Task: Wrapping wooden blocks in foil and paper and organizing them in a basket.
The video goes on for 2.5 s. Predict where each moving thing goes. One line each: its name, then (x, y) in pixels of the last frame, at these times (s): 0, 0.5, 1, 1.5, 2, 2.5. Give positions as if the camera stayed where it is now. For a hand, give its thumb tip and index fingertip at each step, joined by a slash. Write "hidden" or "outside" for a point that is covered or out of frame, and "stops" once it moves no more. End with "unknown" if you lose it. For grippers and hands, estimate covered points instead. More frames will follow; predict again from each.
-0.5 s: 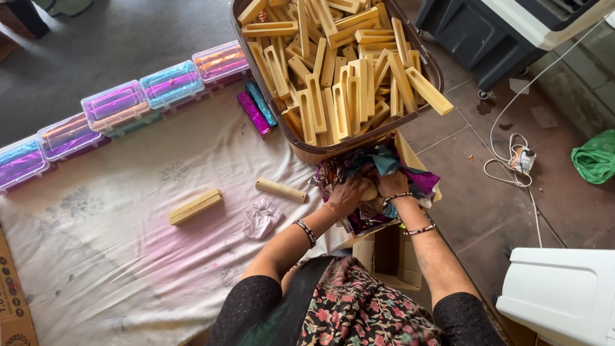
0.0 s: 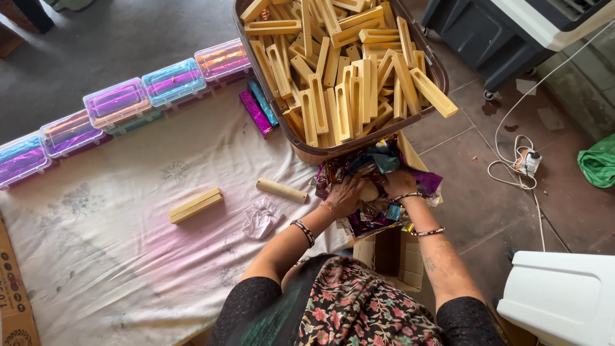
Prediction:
purple foil sheet: (428, 182) (428, 182) (398, 185) (399, 189) (391, 201) (344, 196)
left hand: (361, 203)/(367, 178) (362, 203)/(365, 176) (360, 201)/(362, 176) (365, 197)/(368, 181) (379, 199)/(380, 191) (339, 189)/(343, 177)
right hand: (384, 179)/(382, 175) (388, 178)/(390, 173) (408, 187)/(406, 175) (414, 184)/(413, 176) (398, 190)/(391, 186) (409, 174)/(402, 174)

